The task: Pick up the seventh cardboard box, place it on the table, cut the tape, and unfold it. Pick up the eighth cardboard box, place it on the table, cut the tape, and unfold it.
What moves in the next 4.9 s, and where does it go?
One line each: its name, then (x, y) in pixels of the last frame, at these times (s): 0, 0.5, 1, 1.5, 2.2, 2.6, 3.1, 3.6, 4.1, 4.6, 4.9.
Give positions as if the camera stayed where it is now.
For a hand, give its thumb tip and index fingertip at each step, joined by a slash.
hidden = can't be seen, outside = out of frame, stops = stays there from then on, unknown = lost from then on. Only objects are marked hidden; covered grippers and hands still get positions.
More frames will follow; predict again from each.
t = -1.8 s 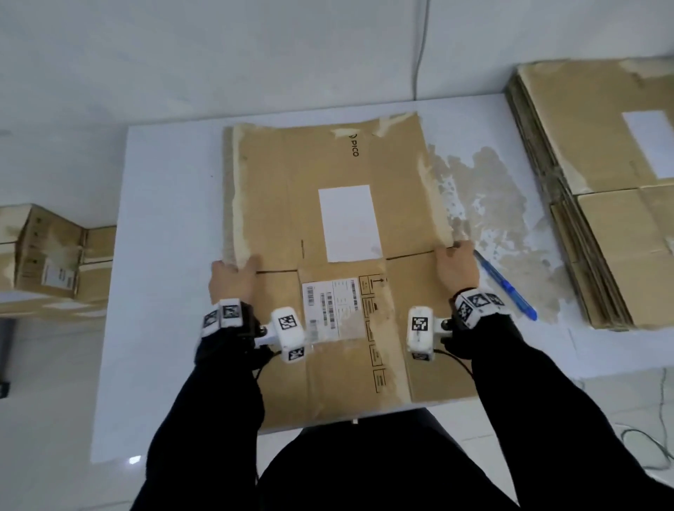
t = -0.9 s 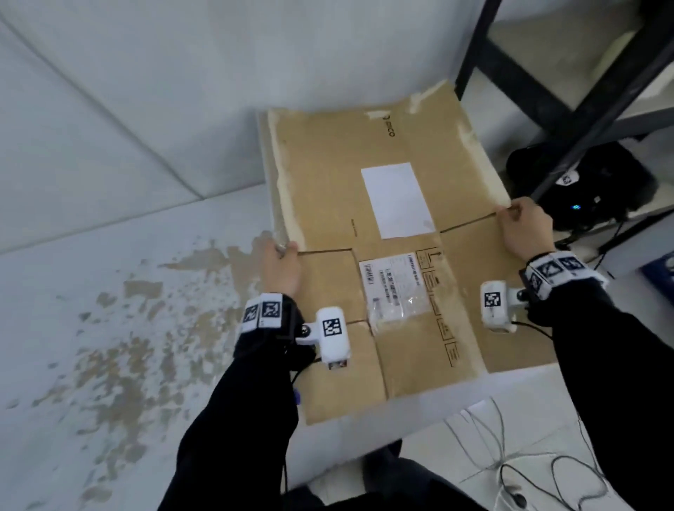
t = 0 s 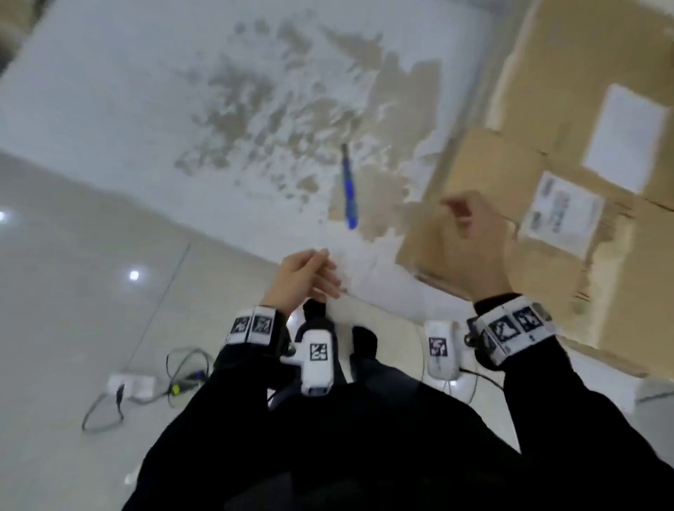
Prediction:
cardboard box with torn pale patches: (68, 21) (68, 21) (68, 21) (68, 21) (68, 21) (66, 31) (52, 30) outside outside (166, 99) (221, 93)
left hand: (325, 253)/(333, 269) (142, 417)/(146, 420) outside/(0, 315) outside outside outside outside outside outside outside outside
right hand: (443, 212)/(439, 206) (188, 298)/(194, 298) (111, 244)/(117, 249) outside (26, 107)/(40, 119) outside/(64, 18) outside/(34, 1) outside outside (37, 69)/(110, 123) (167, 71)/(207, 116)

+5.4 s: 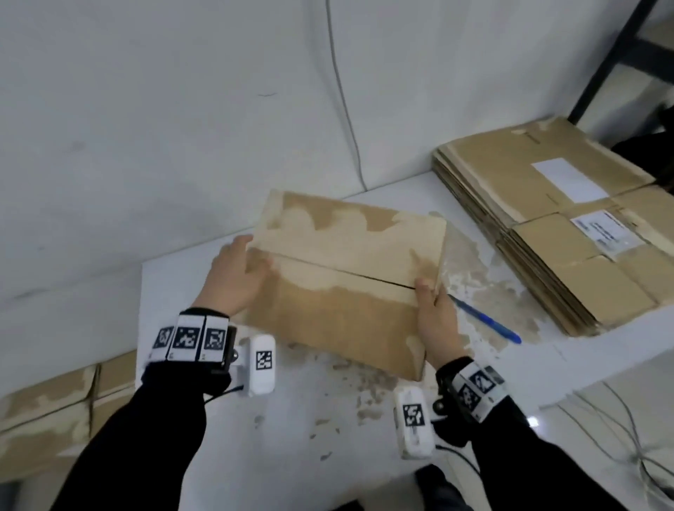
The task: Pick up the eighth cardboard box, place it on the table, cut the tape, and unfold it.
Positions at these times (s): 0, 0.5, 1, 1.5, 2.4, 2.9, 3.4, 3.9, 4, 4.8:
cardboard box with torn pale patches: (342, 279) (353, 250) (344, 252) (303, 281) (300, 305) (297, 307) (295, 306) (293, 303) stops
blue utility knife: (485, 319) (485, 319) (485, 319) (476, 312) (267, 226) (263, 229) (256, 225) (275, 245) (294, 265) (367, 367)
left hand: (270, 255)/(253, 236) (423, 280)/(344, 240) (372, 341)/(306, 311) (285, 342)/(236, 332) (245, 258)/(235, 242) (253, 280)/(232, 252) (254, 278)/(231, 251) (254, 278)/(231, 252) (255, 278)/(231, 252) (284, 305)/(287, 284)
right hand: (420, 277)/(426, 274) (441, 295)/(454, 262) (430, 301)/(432, 256) (461, 302)/(464, 286) (269, 226)/(262, 225) (260, 228)/(257, 231) (257, 224)/(253, 226) (269, 244)/(265, 248) (281, 261)/(275, 263) (356, 381)/(343, 368)

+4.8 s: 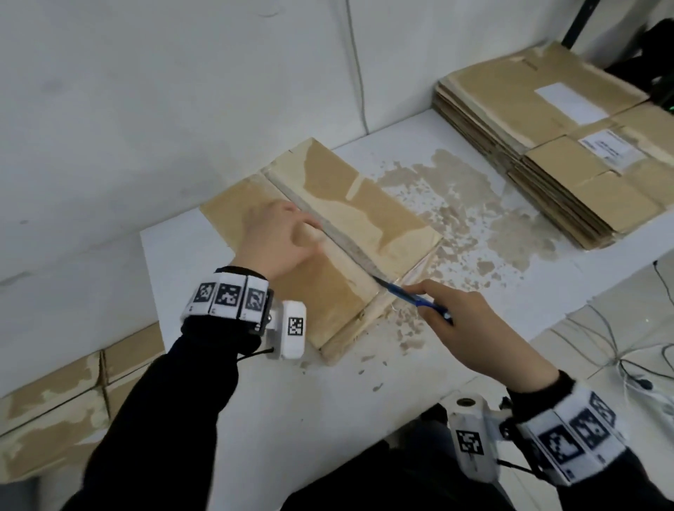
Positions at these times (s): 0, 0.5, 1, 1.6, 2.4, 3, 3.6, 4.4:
cardboard box with torn pale patches: (321, 242) (329, 244) (331, 242) (334, 237) (354, 237) (383, 269) (388, 273) (382, 267)
blue utility knife: (411, 297) (415, 302) (421, 324) (438, 295) (437, 282) (483, 183) (499, 248) (525, 242)
left hand: (327, 242)/(324, 222) (343, 315)/(361, 268) (351, 306)/(361, 258) (364, 263)/(362, 266) (365, 244)/(373, 252) (317, 289)/(313, 281) (409, 290)/(393, 260) (415, 255)/(401, 275)
right hand: (419, 302)/(402, 293) (422, 305)/(405, 290) (439, 323)/(419, 318) (440, 300)/(412, 287) (456, 292)/(415, 274) (482, 197)/(477, 205) (503, 242)/(483, 245) (517, 246)/(502, 244)

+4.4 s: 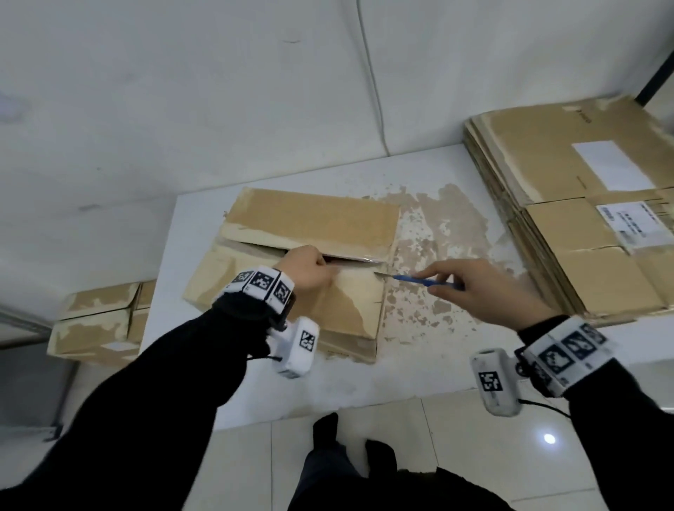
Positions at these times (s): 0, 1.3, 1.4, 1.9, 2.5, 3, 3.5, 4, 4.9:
cardboard box with torn pale patches: (305, 269) (308, 274) (300, 279) (298, 279) (283, 284) (288, 273) (216, 268) (243, 265) (259, 255)
blue utility knife: (416, 279) (463, 306) stops
left hand: (338, 267)/(323, 281) (291, 274)/(274, 287) (271, 334)/(286, 317) (297, 346)/(281, 326) (239, 329)/(226, 260) (201, 306)/(197, 263) (318, 251)/(300, 175) (243, 339)/(260, 241) (308, 249)/(266, 236)
right hand: (427, 285)/(413, 278) (387, 280)/(378, 280) (378, 283)/(369, 279) (368, 198)/(381, 206) (360, 228)/(395, 216) (387, 307)/(385, 297) (275, 369)/(303, 336) (380, 277)/(350, 291) (339, 266)/(342, 250)

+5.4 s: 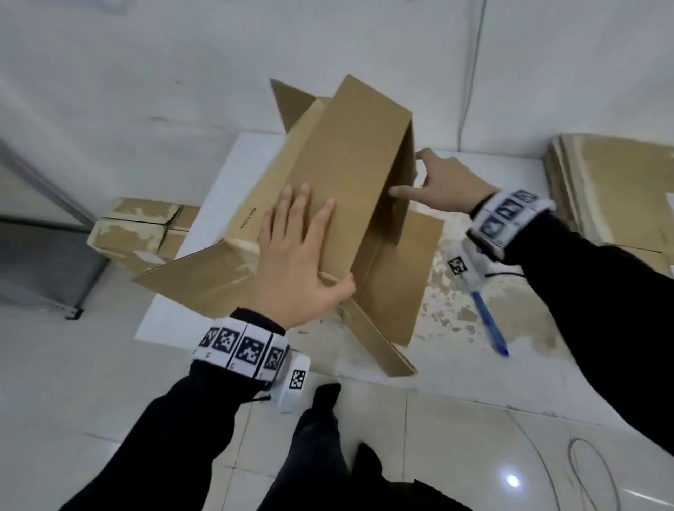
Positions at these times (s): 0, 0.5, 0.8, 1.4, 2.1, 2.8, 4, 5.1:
cardboard box with torn pale patches: (332, 227) (331, 182) (350, 191) (341, 226) (345, 229) (344, 232) (379, 239) outside
left hand: (351, 275)/(329, 203) (382, 213)/(360, 157) (401, 202)/(380, 164) (349, 278)/(365, 240) (359, 191)/(362, 179) (330, 209)/(307, 179) (286, 211)/(284, 223) (613, 236)/(588, 204)
right hand: (393, 186)/(415, 164) (495, 145)/(483, 160) (413, 272)/(425, 266) (338, 283)/(351, 260) (362, 197)/(370, 183) (388, 211)/(417, 198) (479, 239)/(478, 247) outside

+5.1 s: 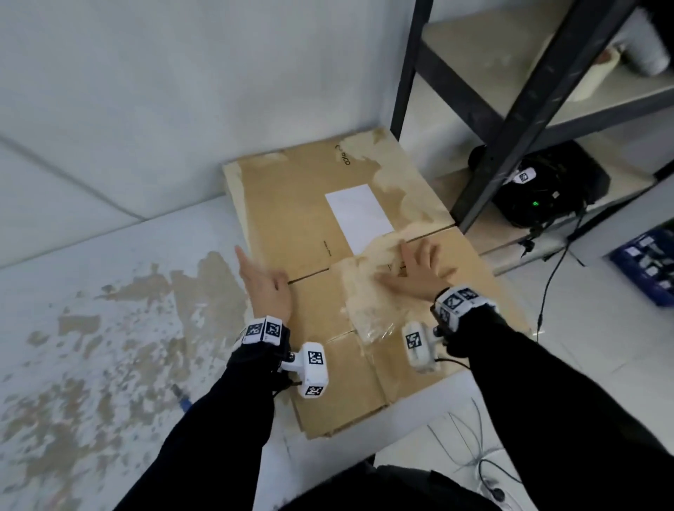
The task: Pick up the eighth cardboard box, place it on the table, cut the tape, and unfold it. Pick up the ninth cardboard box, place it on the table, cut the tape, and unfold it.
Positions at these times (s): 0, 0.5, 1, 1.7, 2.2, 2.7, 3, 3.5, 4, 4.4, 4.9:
cardboard box with torn pale patches: (363, 263) (357, 261) (301, 367) hidden hidden hidden hidden hidden hidden hidden hidden
left hand: (279, 273)/(245, 250) (318, 301)/(281, 264) outside outside outside outside outside outside outside outside outside
right hand: (374, 273)/(403, 240) (370, 274)/(397, 242) outside outside outside outside outside outside/(8, 406) outside outside outside

